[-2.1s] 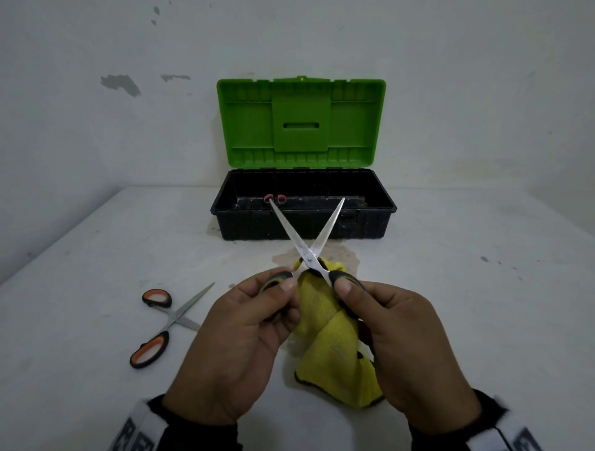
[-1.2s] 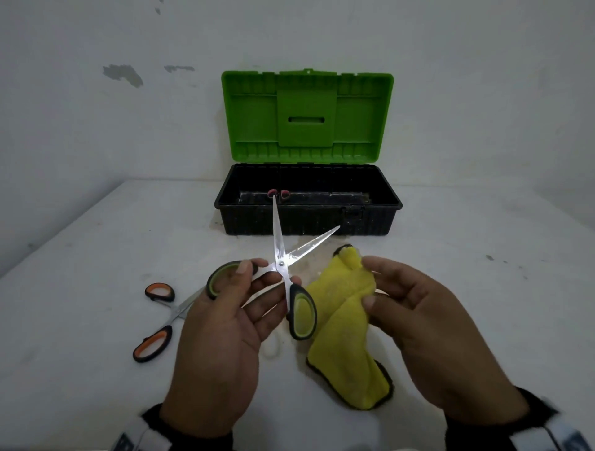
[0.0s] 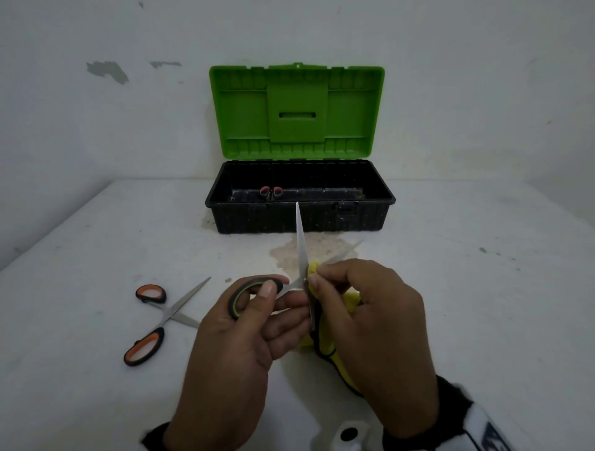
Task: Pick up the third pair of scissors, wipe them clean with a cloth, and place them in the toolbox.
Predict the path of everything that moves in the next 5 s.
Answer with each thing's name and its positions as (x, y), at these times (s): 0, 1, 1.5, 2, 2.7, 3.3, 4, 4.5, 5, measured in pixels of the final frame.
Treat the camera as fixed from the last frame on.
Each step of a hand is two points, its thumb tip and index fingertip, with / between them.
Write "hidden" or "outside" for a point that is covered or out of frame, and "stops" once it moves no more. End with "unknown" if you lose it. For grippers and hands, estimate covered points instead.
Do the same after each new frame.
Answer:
yellow cloth with dark trim: (339, 330) (337, 344) (355, 314) (339, 329) (341, 345) (356, 312) (343, 329) (342, 332) (337, 348)
left hand: (269, 291)/(287, 281) (260, 293)/(283, 288) (257, 291)/(278, 288) (256, 275)/(277, 280) (258, 275)/(280, 279) (253, 282)/(277, 286) (260, 282)/(277, 284) (258, 278)/(278, 281) (256, 275)/(279, 278)
right hand: (316, 288)/(324, 279) (326, 277)/(327, 277) (367, 247)/(367, 252) (329, 271)/(330, 271) (320, 279)/(322, 277) (370, 247)/(369, 249) (336, 270)/(333, 270) (326, 278)/(324, 269) (317, 280)/(311, 273)

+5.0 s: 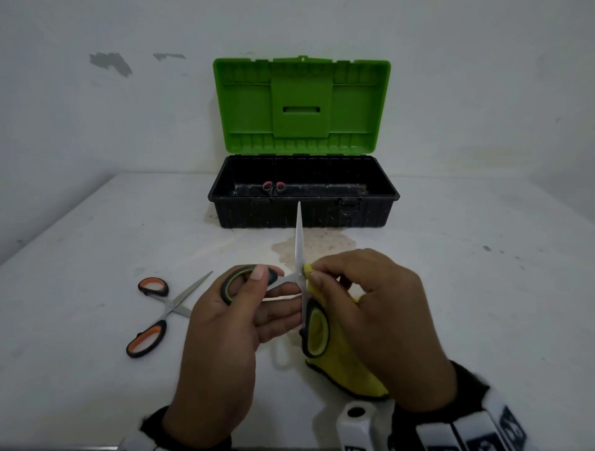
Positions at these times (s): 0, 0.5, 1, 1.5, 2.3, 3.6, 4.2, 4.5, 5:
black and green handled scissors: (300, 277) (296, 276) (280, 269) (288, 288) (291, 299) (288, 315) (287, 263) (294, 257) (299, 264)
yellow cloth with dark trim: (340, 342) (332, 346) (338, 350) (376, 321) (321, 338) (343, 327) (359, 274) (322, 302) (326, 306)
left hand: (260, 269)/(282, 272) (256, 264)/(278, 269) (257, 260)/(264, 264) (242, 248)/(271, 262) (267, 254)/(288, 278) (265, 267)/(281, 292) (267, 217)/(279, 242) (275, 212)/(287, 239) (285, 220)/(295, 246)
right hand: (321, 275)/(315, 268) (311, 282)/(307, 273) (324, 302)/(326, 302) (388, 263)/(387, 268) (302, 290)/(299, 286) (332, 270)/(330, 272) (362, 209)/(363, 213) (309, 260)/(307, 256) (327, 248)/(326, 251)

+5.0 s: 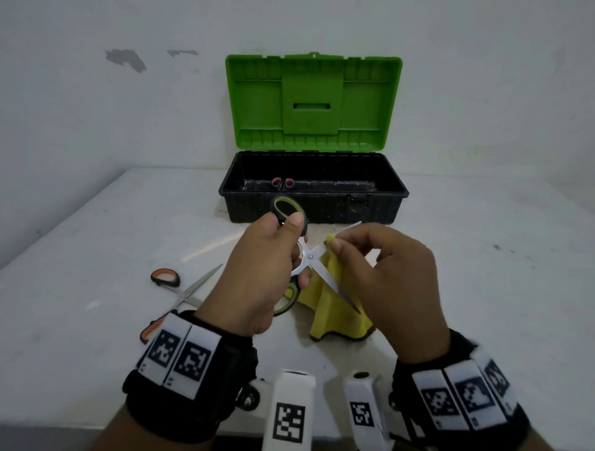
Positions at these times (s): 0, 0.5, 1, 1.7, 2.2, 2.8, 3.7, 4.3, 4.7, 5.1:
black and green handled scissors: (309, 257) (302, 255) (303, 264) (299, 258) (301, 259) (309, 268) (304, 279) (302, 284) (316, 311) (308, 296)
yellow cloth with dark trim: (335, 298) (325, 309) (332, 318) (328, 315) (331, 328) (341, 322) (356, 296) (358, 293) (377, 248) (327, 297)
left hand: (296, 213)/(305, 239) (298, 211)/(302, 241) (299, 218)/(301, 245) (290, 211)/(299, 237) (300, 216)/(299, 245) (299, 217)/(305, 246) (288, 230)/(296, 263) (287, 240)/(292, 272) (312, 259)/(319, 292) (300, 245)/(305, 276)
right hand: (337, 241)/(336, 244) (313, 253)/(308, 254) (318, 255)/(314, 259) (313, 258)/(308, 255) (308, 267)/(301, 271) (326, 256)/(322, 259) (361, 235)/(356, 234) (381, 232)/(377, 236) (395, 190)/(394, 193) (343, 255)/(341, 266)

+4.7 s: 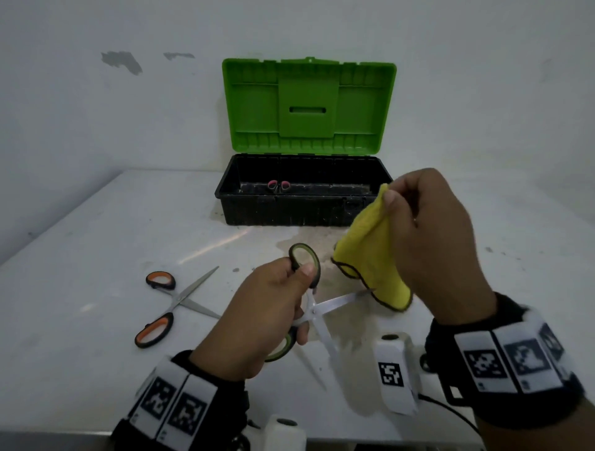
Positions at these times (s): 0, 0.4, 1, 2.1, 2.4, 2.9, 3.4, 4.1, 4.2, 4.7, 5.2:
black and green handled scissors: (312, 313) (304, 298) (308, 298) (297, 293) (288, 268) (296, 267) (302, 272) (277, 253) (281, 252) (298, 236) (314, 239)
yellow cloth with dark trim: (372, 251) (324, 299) (326, 305) (358, 303) (356, 280) (316, 300) (326, 311) (378, 285) (379, 288) (370, 304) (376, 284)
left hand: (308, 262)/(315, 294) (296, 248)/(301, 279) (308, 246)/(311, 273) (285, 240)/(294, 269) (261, 228)/(277, 253) (268, 230)/(288, 249) (267, 237)/(292, 253) (241, 227)/(257, 245) (248, 231)/(262, 240) (270, 223)/(280, 228) (278, 241)/(283, 238)
right hand: (390, 193)/(388, 196) (339, 258)/(336, 269) (329, 291)/(337, 294) (364, 273)/(362, 281) (367, 245)/(363, 254) (309, 272)/(319, 267) (311, 278)/(337, 272) (378, 247)/(395, 247) (372, 248)/(387, 247) (345, 252)/(353, 270) (338, 263)/(339, 285)

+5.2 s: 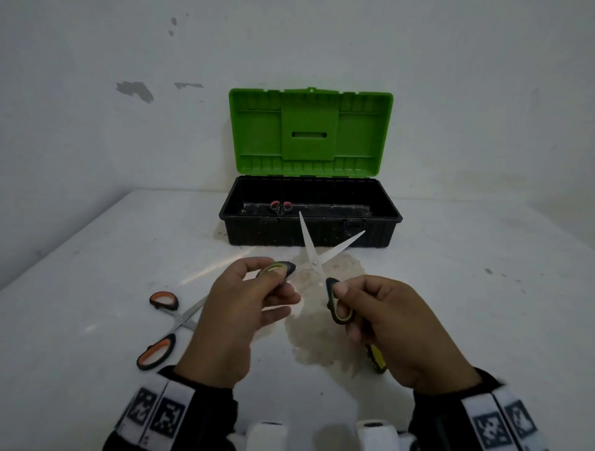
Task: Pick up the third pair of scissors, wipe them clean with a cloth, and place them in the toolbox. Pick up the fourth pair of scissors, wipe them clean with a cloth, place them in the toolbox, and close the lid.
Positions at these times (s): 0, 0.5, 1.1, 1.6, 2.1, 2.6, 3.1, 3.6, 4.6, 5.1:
black and green handled scissors: (315, 263) (308, 260) (304, 266) hidden hidden hidden (303, 222) hidden hidden hidden
left hand: (280, 265)/(285, 261) (285, 283)/(295, 282) (275, 303)/(283, 299) unknown
right hand: (338, 286)/(339, 308) (314, 292)/(317, 304) (311, 294)/(314, 304) unknown

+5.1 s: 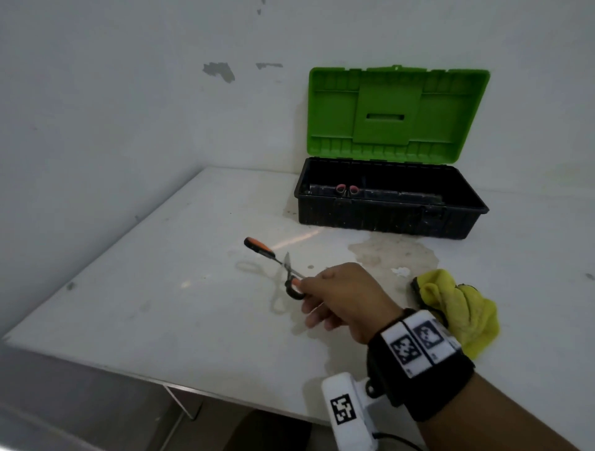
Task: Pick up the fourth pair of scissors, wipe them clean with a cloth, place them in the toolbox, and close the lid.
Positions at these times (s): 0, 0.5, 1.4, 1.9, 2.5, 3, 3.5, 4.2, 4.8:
yellow cloth with dark trim: (460, 310) (460, 310) (452, 315) (465, 305) (448, 338) (446, 341) (442, 338) (441, 337) (458, 332)
black and orange handled scissors: hidden hidden (381, 271) (390, 270) (412, 272) (407, 277) (411, 274) (401, 277) (393, 279)

